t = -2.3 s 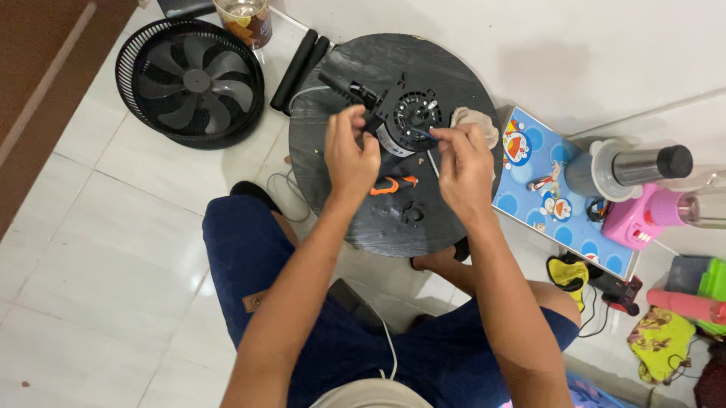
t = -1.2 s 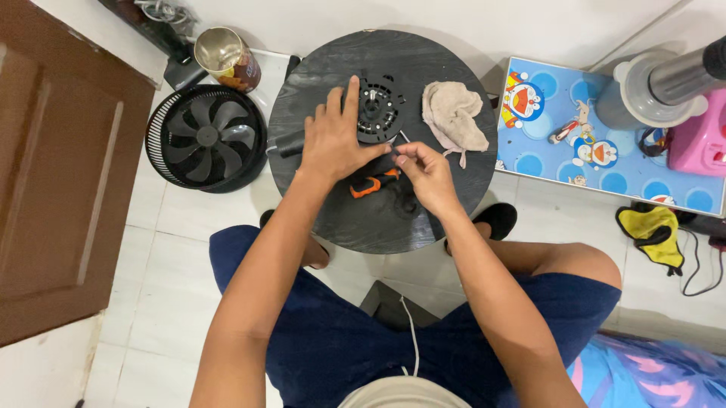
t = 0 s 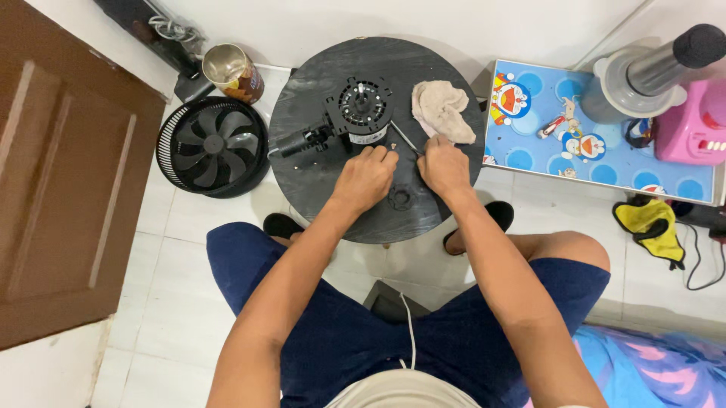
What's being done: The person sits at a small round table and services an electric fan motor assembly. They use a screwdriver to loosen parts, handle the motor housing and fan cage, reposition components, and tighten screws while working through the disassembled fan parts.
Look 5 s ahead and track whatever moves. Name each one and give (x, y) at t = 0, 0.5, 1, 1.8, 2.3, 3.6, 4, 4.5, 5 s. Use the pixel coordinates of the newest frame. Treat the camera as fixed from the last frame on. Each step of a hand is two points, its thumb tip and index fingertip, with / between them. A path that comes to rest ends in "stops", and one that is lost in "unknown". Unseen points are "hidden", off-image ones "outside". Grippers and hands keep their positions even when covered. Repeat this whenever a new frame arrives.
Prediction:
black fan motor assembly: (360, 110) (360, 110) (360, 110) (360, 110) (360, 110) (360, 110) (360, 110) (359, 98) (361, 93)
metal screwdriver shaft: (407, 139) (411, 138) (334, 132) (270, 140) (281, 112) hidden hidden hidden (283, 175)
left hand: (391, 170)/(389, 164) (397, 162)/(395, 157) (346, 141)/(347, 116) (325, 149)/(343, 132) (331, 136)/(330, 137) (325, 151)/(341, 132) (327, 153)/(343, 132) stops
right hand: (423, 156)/(432, 150) (423, 162)/(431, 159) (358, 194)/(359, 187) (376, 159)/(368, 150) (362, 159)/(355, 150) (355, 156)/(353, 148) (354, 156)/(354, 149) (370, 149)/(369, 146) (375, 142)/(374, 137)

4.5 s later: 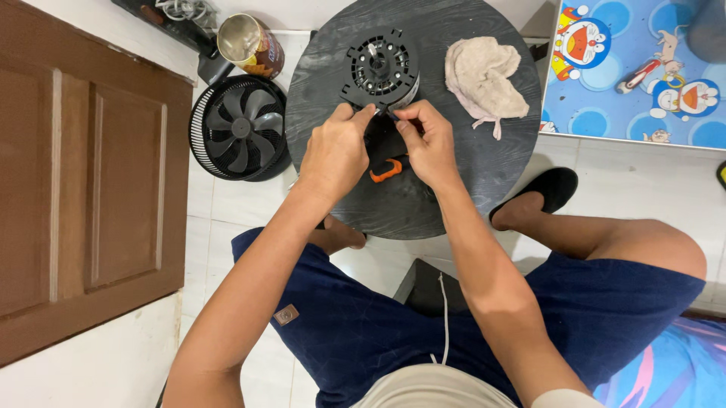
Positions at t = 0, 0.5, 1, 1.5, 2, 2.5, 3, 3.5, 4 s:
metal screwdriver shaft: hidden (294, 179) (295, 181) (306, 152) (303, 125) (304, 165) (308, 177) (307, 179) (319, 176)
small blue hand tool: (391, 113) (390, 110) (389, 112) (417, 99) (401, 94) (394, 99) (391, 104) (396, 95) (407, 91)
left hand: (355, 138)/(372, 108) (353, 133)/(368, 103) (352, 136)/(365, 102) (367, 118)/(373, 105) (368, 108)/(371, 104) (365, 127)/(368, 110) (364, 131)/(368, 117) (364, 129)/(368, 114) (369, 125)/(373, 112)
right hand: (400, 122)/(398, 119) (405, 117)/(402, 112) (403, 120)/(400, 112) (423, 107)/(419, 99) (406, 102)/(403, 97) (398, 107)/(396, 101) (392, 113)/(394, 106) (397, 104)/(399, 100) (418, 96)/(416, 89)

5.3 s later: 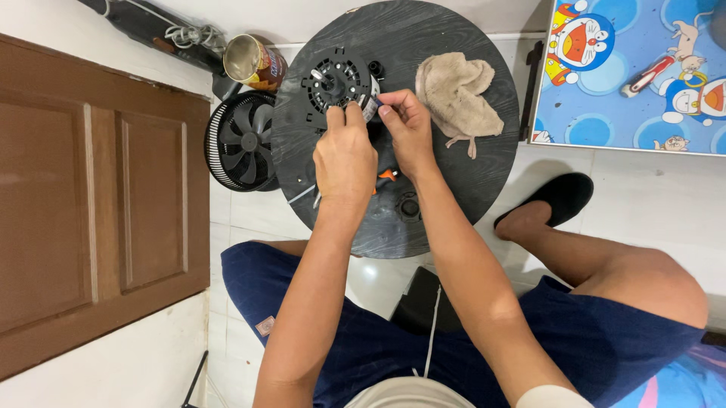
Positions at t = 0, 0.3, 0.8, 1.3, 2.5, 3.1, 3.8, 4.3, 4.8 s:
black fan motor assembly: (338, 87) (336, 86) (335, 77) (333, 84) (346, 95) (355, 92) (355, 89) stops
metal screwdriver shaft: (318, 199) (317, 201) (286, 133) (310, 185) (302, 201) (297, 181) (315, 195) (316, 194) (326, 191)
small blue hand tool: (378, 101) (376, 97) (375, 93) (371, 94) (390, 114) (396, 116) (393, 115) (399, 111) (406, 102)
left hand: (355, 134)/(353, 117) (353, 133)/(351, 115) (349, 101)/(352, 96) (354, 119)/(351, 112) (353, 154)/(356, 142) (358, 135)/(360, 129) (365, 136)/(366, 132) (366, 133)/(366, 131) (374, 127)/(374, 125)
right hand: (381, 108)/(379, 102) (380, 104)/(378, 99) (381, 99)/(378, 94) (377, 101)/(375, 96) (399, 120)/(398, 115) (398, 122)/(399, 116) (394, 121)/(395, 115) (404, 117)/(403, 112) (413, 107)/(413, 102)

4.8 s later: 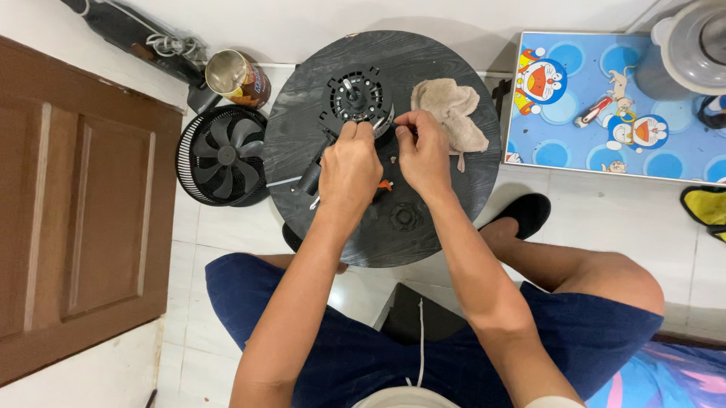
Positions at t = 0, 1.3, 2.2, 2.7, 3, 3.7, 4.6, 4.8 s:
black fan motor assembly: (356, 103) (357, 108) (340, 121) stops
metal screwdriver shaft: (315, 203) (342, 73) (307, 148) (300, 137) (296, 131) (269, 158) (351, 152) (351, 153)
small blue hand tool: (394, 122) hidden hidden hidden hidden (372, 152) stops
left hand: (366, 142)/(365, 141) (349, 88)/(342, 87) (335, 141)/(335, 117) (344, 149)/(347, 151) (354, 135)/(354, 141) (332, 155)/(338, 150) (336, 160)/(341, 157) (338, 159)/(343, 155)
right hand: (400, 127)/(400, 123) (371, 156)/(371, 132) (406, 157)/(395, 150) (407, 155)/(400, 151) (409, 154)/(401, 148) (379, 162)/(376, 154) (376, 158)/(375, 154) (375, 157)/(374, 153)

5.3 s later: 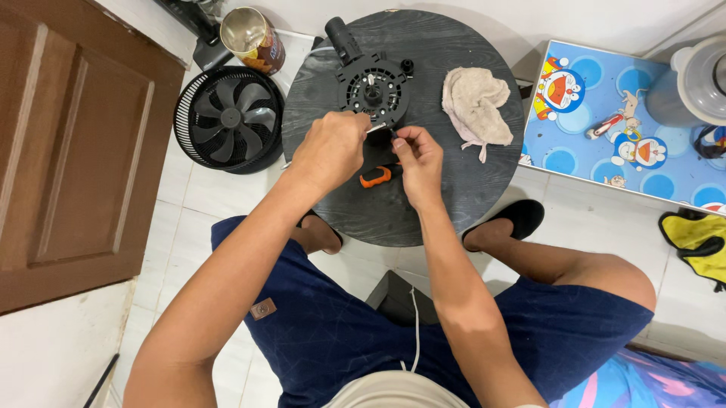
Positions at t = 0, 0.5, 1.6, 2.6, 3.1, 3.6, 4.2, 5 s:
black fan motor assembly: (371, 94) (371, 90) (373, 87) (373, 85) (370, 83) (362, 72) (368, 84) (371, 86)
metal screwdriver shaft: (373, 129) (375, 121) (384, 119) (389, 116) (384, 118) (320, 88) (388, 108) (398, 105)
small blue hand tool: (394, 134) (398, 125) (403, 122) (406, 115) (394, 120) (392, 120) (395, 111) (410, 102)
left hand: (354, 136)/(362, 133) (360, 126)/(366, 124) (367, 124)/(373, 121) (377, 130)/(378, 127) (370, 128)/(370, 125) (379, 102)/(376, 99) (379, 134)/(375, 117) (387, 137)/(390, 115)
right hand: (396, 139)/(395, 134) (408, 130)/(408, 124) (407, 126)/(406, 122) (411, 122)/(410, 117) (397, 122)/(398, 118) (391, 122)/(391, 117) (393, 116)/(396, 111) (414, 104)/(415, 98)

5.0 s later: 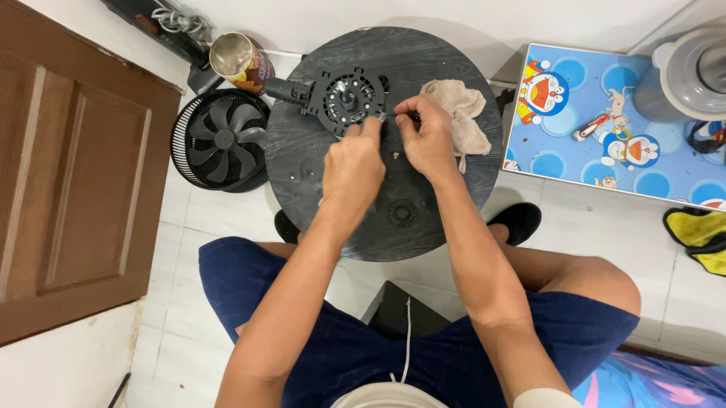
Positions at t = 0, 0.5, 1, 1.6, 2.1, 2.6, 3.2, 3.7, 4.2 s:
black fan motor assembly: (347, 102) (347, 102) (365, 98) (375, 92) (391, 98) (393, 97) (394, 96) (390, 92) (379, 105)
metal screwdriver shaft: (380, 119) (376, 203) (354, 153) (376, 152) (397, 169) (399, 164) (401, 161) (398, 159) (364, 124)
small blue hand tool: (394, 114) hidden hidden hidden (445, 93) (422, 110) (418, 109) (412, 141) (444, 128)
left hand: (373, 150)/(373, 130) (382, 204)/(370, 196) (351, 118)/(359, 116) (366, 100)/(374, 113) (400, 140)/(405, 130) (398, 136)/(400, 119) (400, 138)/(403, 118) (397, 132)/(401, 118) (381, 128)/(382, 126)
right hand: (398, 116)/(399, 110) (427, 128)/(428, 106) (389, 101)/(416, 60) (389, 110)/(424, 52) (457, 104)/(454, 84) (441, 107)/(432, 105) (439, 111)/(433, 111) (422, 138)/(419, 133) (452, 131)/(450, 121)

